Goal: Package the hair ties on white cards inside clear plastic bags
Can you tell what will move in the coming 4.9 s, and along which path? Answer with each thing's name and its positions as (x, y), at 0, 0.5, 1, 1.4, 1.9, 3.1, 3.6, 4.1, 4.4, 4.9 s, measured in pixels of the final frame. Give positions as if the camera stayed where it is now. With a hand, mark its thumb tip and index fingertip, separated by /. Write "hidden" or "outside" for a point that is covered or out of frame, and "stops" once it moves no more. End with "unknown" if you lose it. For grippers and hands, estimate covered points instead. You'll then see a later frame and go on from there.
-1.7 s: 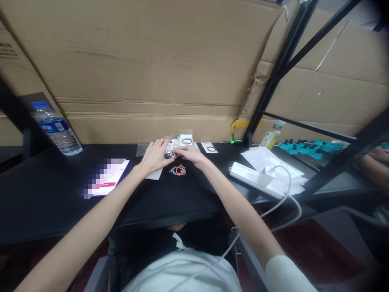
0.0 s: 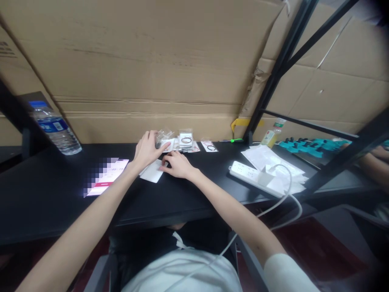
clear plastic bag: (162, 139) (163, 139) (162, 139) (156, 135) (162, 142) (166, 145) (168, 145) (170, 146) stops
white backing card: (154, 170) (156, 170) (159, 169) (167, 160) (186, 133) (182, 140) (181, 142) (173, 146) (172, 147) (171, 149)
left hand: (168, 143)/(159, 133) (168, 144)/(160, 135) (168, 144)/(160, 136) (161, 139)/(152, 133) (166, 149)/(159, 137) (170, 154)/(168, 140) (171, 154)/(169, 139) (173, 155)/(171, 139) (176, 156)/(175, 141) (179, 157)/(179, 141)
right hand: (158, 169)/(163, 165) (160, 169)/(163, 157) (163, 164)/(163, 154) (172, 156)/(167, 149) (195, 135)/(196, 124) (189, 141)/(191, 133) (186, 142)/(187, 139) (178, 147)/(179, 143) (175, 150)/(178, 144) (175, 151)/(178, 146)

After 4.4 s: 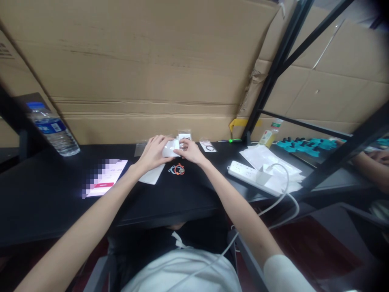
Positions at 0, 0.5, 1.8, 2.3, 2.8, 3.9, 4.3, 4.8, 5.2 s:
clear plastic bag: (170, 148) (170, 149) (165, 146) (166, 146) (166, 146) (170, 147) (170, 154) (166, 158) (165, 154)
white backing card: (171, 148) (170, 150) (165, 147) (165, 147) (165, 147) (169, 149) (169, 155) (166, 159) (165, 156)
orange hair tie: (178, 170) (178, 170) (178, 171) (179, 171) (181, 165) (173, 148) (175, 150) (174, 152) (170, 148)
left hand: (175, 156)/(174, 141) (177, 157)/(178, 142) (171, 153)/(169, 138) (171, 153)/(169, 139) (172, 153)/(170, 138) (179, 154)/(172, 141) (177, 145)/(170, 138) (167, 137)/(180, 156) (164, 135)/(180, 154)
right hand: (173, 151)/(177, 145) (174, 151)/(177, 146) (179, 169)/(177, 166) (180, 169)/(180, 168) (180, 161)/(183, 160) (174, 143)/(176, 143) (177, 146)/(177, 143) (174, 147)/(173, 144) (174, 143)/(173, 144)

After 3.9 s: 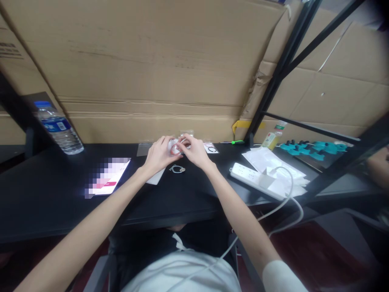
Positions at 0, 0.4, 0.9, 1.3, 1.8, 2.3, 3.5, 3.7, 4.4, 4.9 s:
clear plastic bag: (173, 148) (172, 155) (169, 158) (168, 154) (167, 153) (169, 151) (167, 151) (168, 151) (171, 151) (173, 150)
white backing card: (172, 149) (171, 155) (168, 160) (167, 156) (167, 155) (169, 152) (167, 153) (168, 153) (171, 153) (173, 152)
orange hair tie: (176, 148) (178, 150) (177, 153) (174, 149) (170, 147) (167, 144) (164, 157) (165, 158) (169, 159) (172, 155)
left hand: (182, 155)/(175, 141) (179, 146)/(172, 138) (170, 138)/(183, 157) (167, 135)/(182, 155) (162, 138)/(180, 151) (157, 137)/(178, 142) (159, 130)/(180, 144) (160, 130)/(182, 143) (171, 136)/(184, 148) (173, 139)/(173, 139)
right hand: (177, 144)/(179, 144) (179, 146)/(180, 143) (177, 148)/(176, 145) (177, 144)/(175, 144) (171, 144)/(173, 142) (168, 138)/(165, 139) (158, 152)/(169, 154) (160, 153)/(172, 154) (180, 128)/(178, 117) (181, 142)/(179, 137)

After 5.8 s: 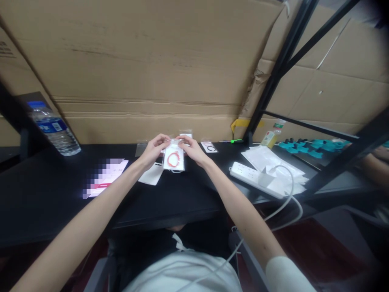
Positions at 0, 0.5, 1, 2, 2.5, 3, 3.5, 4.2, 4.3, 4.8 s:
clear plastic bag: (174, 155) (176, 155) (176, 156) (172, 153) (169, 143) (186, 136) stops
white backing card: (174, 157) (176, 156) (176, 156) (172, 152) (169, 143) (186, 136) stops
orange hair tie: (173, 159) (176, 159) (176, 160) (172, 155) (171, 145) (185, 138) (184, 140) (183, 142) (183, 142) hidden
clear plastic bag: (142, 149) (142, 149) (142, 149) hidden hidden (145, 149) (146, 150) (169, 141) (170, 142) (172, 144)
left hand: (172, 143)/(170, 142) (168, 139)/(172, 145) (174, 148)/(171, 143) (167, 143)/(166, 141) (159, 136)/(157, 136) (148, 159)/(149, 149) (145, 156)/(148, 151) (157, 138)/(161, 136) (159, 141)/(164, 139) (159, 145)/(166, 146)
right hand: (178, 145)/(175, 141) (178, 143)/(175, 143) (175, 147)/(175, 142) (176, 146)/(177, 145) (177, 145)/(177, 144) (187, 142)/(186, 139) (189, 144)/(186, 141) (185, 135)/(186, 134) (184, 135)/(187, 133) (180, 147)/(183, 140)

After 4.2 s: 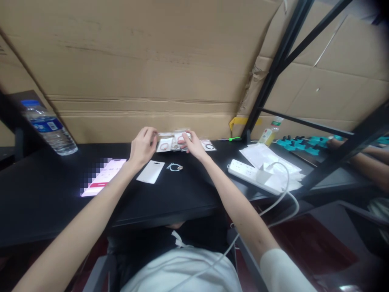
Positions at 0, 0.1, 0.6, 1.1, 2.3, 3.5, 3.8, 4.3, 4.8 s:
clear plastic bag: (167, 139) (168, 140) (170, 142) (169, 144) (169, 144) (168, 144) (167, 143) (165, 142) (154, 136)
left hand: (155, 137)/(159, 134) (157, 139)/(162, 138) (158, 144)/(164, 145) (173, 153)/(169, 139) (169, 154)/(170, 136) (169, 153)/(169, 138) (168, 152)/(167, 140) (165, 150)/(165, 139) (156, 144)/(148, 135)
right hand: (183, 133)/(184, 132) (183, 133)/(185, 132) (179, 146)/(181, 138) (174, 144)/(175, 141) (175, 141)/(173, 141) (174, 134)/(166, 142) (171, 137)/(166, 144) (170, 142)/(166, 143) (154, 169)/(161, 159)

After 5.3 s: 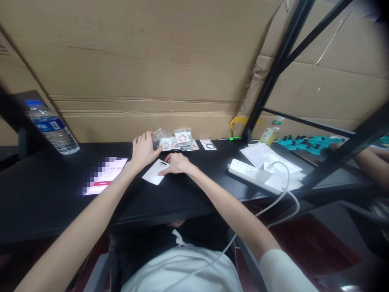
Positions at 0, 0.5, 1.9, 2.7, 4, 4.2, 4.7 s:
clear plastic bag: (157, 138) (156, 138) (164, 144) (167, 145) (170, 146) (171, 145) (168, 139)
white backing card: (156, 172) (174, 144) (175, 139) (170, 144) (172, 145) (172, 145) (168, 140)
left hand: (161, 146)/(154, 136) (160, 146)/(152, 136) (170, 154)/(167, 142) (170, 154)/(168, 139) (173, 154)/(171, 137) (174, 156)/(171, 136) (169, 149)/(164, 135)
right hand: (158, 175)/(165, 163) (180, 143)/(182, 135) (183, 133)/(183, 130) (177, 143)/(178, 135) (179, 142)/(180, 139) (181, 140)/(182, 138) (182, 139)/(183, 140)

